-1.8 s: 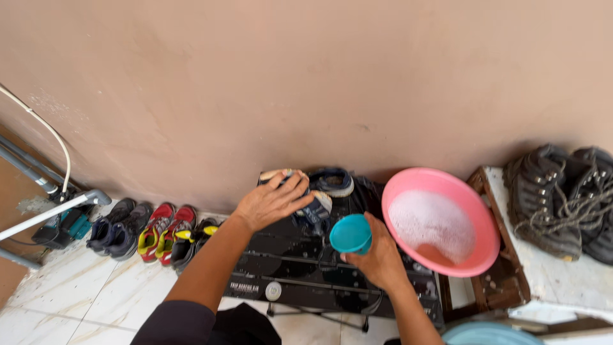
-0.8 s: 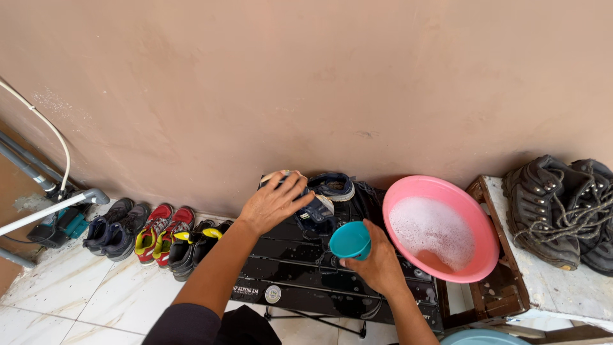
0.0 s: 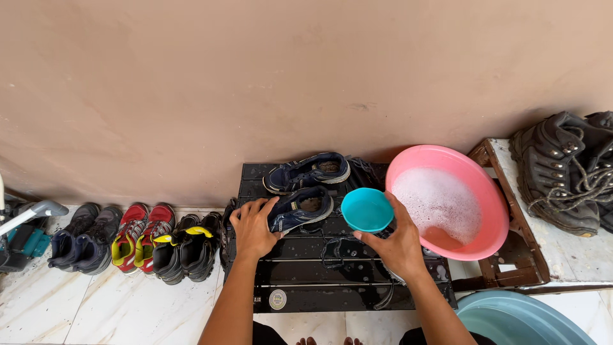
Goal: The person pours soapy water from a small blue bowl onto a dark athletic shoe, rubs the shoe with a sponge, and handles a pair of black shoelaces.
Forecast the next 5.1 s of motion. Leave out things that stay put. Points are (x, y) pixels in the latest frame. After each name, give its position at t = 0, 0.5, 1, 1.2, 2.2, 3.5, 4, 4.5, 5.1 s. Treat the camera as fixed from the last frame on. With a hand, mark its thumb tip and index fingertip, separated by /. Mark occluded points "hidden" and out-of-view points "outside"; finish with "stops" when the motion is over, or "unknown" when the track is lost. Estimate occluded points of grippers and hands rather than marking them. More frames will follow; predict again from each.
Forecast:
navy athletic shoe: (295, 211) (313, 197) (318, 199) (313, 197) (307, 197) stops
small blue bowl: (367, 211) (372, 212) (372, 217) (382, 219) (358, 245) (366, 235) (357, 219) stops
black shoelaces: (343, 255) (343, 255) (343, 255) (343, 255) (333, 257) (311, 211) (317, 244) (330, 242) (297, 245)
left hand: (280, 235)/(277, 198) (300, 218)/(298, 185) (319, 215)/(309, 181) (318, 212)/(307, 177) (328, 257)/(334, 244) (306, 195)/(309, 189) (307, 233)/(313, 226) (323, 243)/(318, 229) (333, 241)/(341, 228)
right hand: (355, 235)/(388, 193) (362, 236)/(392, 193) (365, 241)/(391, 196) (372, 244)/(401, 198) (354, 267)/(359, 229) (363, 253)/(377, 237) (355, 242)/(369, 227) (351, 245)/(346, 240) (352, 243)/(347, 242)

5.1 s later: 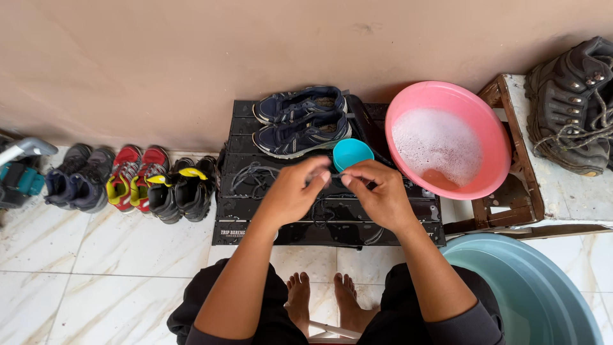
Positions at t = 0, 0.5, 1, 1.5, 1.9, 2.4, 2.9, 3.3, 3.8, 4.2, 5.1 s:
black shoelaces: (287, 180) (267, 178) (261, 187) (304, 202) (336, 206) (383, 189) (322, 201) (342, 205) (337, 212) (347, 209) (390, 204)
white scrub brush: (392, 204) (388, 200) (419, 221) stops
left hand: (325, 174)/(333, 162) (310, 166)/(313, 156) (319, 161)/(319, 154) (344, 197)/(341, 189) (351, 202)/(350, 196) (330, 203)/(333, 209) (313, 188)/(311, 199) (330, 198)/(329, 209) (326, 189)/(328, 201) (347, 186)/(346, 195) (361, 234)/(364, 243)
right hand: (344, 178)/(340, 177) (387, 209)/(390, 192) (373, 250)/(366, 238) (348, 190)/(347, 188) (356, 186)/(357, 184) (441, 162)/(437, 173) (387, 191)/(403, 165) (348, 205)/(351, 213) (343, 214)/(340, 186) (343, 203)/(344, 202) (435, 161)/(426, 160)

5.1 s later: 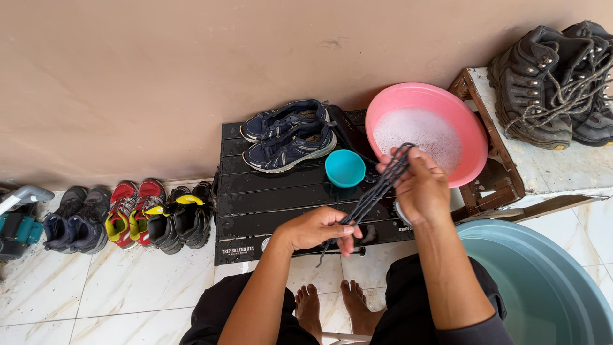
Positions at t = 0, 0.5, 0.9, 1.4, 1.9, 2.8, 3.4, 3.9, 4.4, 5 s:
black shoelaces: (374, 195) (319, 174) (324, 199) (321, 187) (302, 199) (245, 186) (221, 184) (322, 197) (295, 188) (276, 188)
left hand: (354, 229)/(358, 237) (274, 165)/(282, 181) (323, 191)/(329, 203) (314, 182)/(313, 197) (296, 167)/(304, 177) (208, 157)/(220, 158) (213, 155)/(223, 161) (326, 188)/(332, 184) (268, 165)/(274, 167) (229, 160)/(235, 162)
right hand: (411, 152)/(402, 152) (372, 186)/(367, 187) (313, 214)/(326, 164) (344, 190)/(333, 186) (318, 205)/(322, 195) (327, 213)/(340, 232) (335, 214)/(339, 192) (303, 229)/(306, 214) (323, 212)/(320, 210) (333, 211)/(327, 204)

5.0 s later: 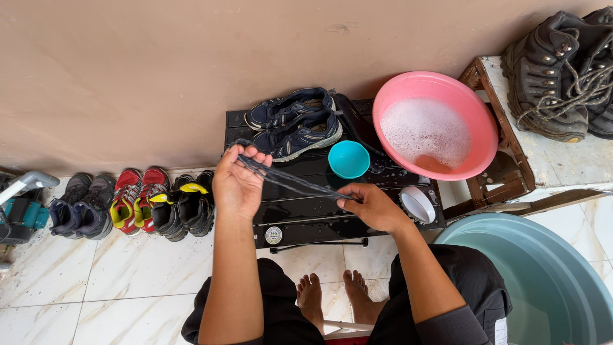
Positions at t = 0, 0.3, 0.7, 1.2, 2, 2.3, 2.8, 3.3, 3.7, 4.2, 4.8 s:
black shoelaces: (283, 177) (247, 178) (245, 180) (314, 177) (294, 175) (275, 178) (246, 185) (332, 177) (338, 179) (341, 192) (318, 205)
left hand: (235, 148)/(242, 150) (195, 154)/(199, 157) (218, 144)/(227, 144) (304, 178)/(307, 177) (276, 144)/(287, 146) (263, 142)/(271, 143) (231, 147)/(239, 148) (322, 185)/(324, 181) (335, 190)/(335, 188) (348, 194)/(347, 187) (300, 205)/(297, 208)
right hand: (340, 202)/(334, 195) (351, 200)/(348, 205) (375, 198)/(367, 200) (345, 199)/(340, 187) (320, 219)/(320, 219) (317, 222)/(318, 220) (369, 207)/(363, 205) (338, 202)/(342, 191) (342, 197)/(355, 188) (321, 226)/(325, 170) (342, 209)/(337, 202)

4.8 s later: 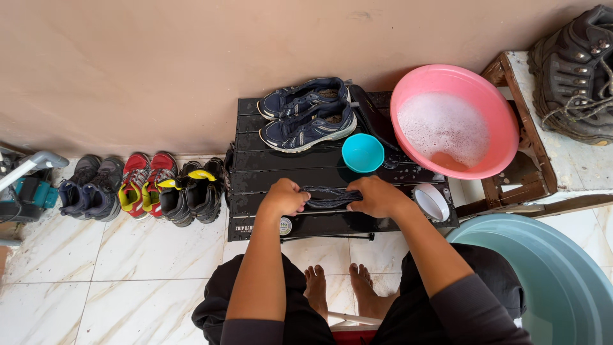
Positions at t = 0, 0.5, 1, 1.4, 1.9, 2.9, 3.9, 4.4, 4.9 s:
small blue bowl: (363, 153) (363, 153) (363, 153) (363, 153) (352, 154) (296, 161) stops
black shoelaces: (328, 197) (356, 189) (356, 189) (356, 189) (356, 189) (336, 201) (349, 191) stops
white scrub brush: (431, 202) (438, 178) (442, 152) (446, 128) (436, 143) (347, 194) (361, 172) (368, 172) (369, 175)
left hand: (308, 196)/(304, 199) (348, 209)/(341, 181) (357, 209)/(355, 185) (353, 186)/(353, 171) (346, 177)/(341, 170) (334, 208)/(337, 201) (359, 249)/(346, 204) (354, 245)/(345, 204) (350, 247)/(345, 204)
right hand: (351, 202)/(346, 195) (395, 209)/(401, 178) (406, 216)/(407, 182) (431, 144)/(457, 110) (428, 158)/(437, 131) (342, 210)/(343, 179) (359, 186)/(357, 161) (365, 184)/(365, 160) (365, 188)/(363, 163)

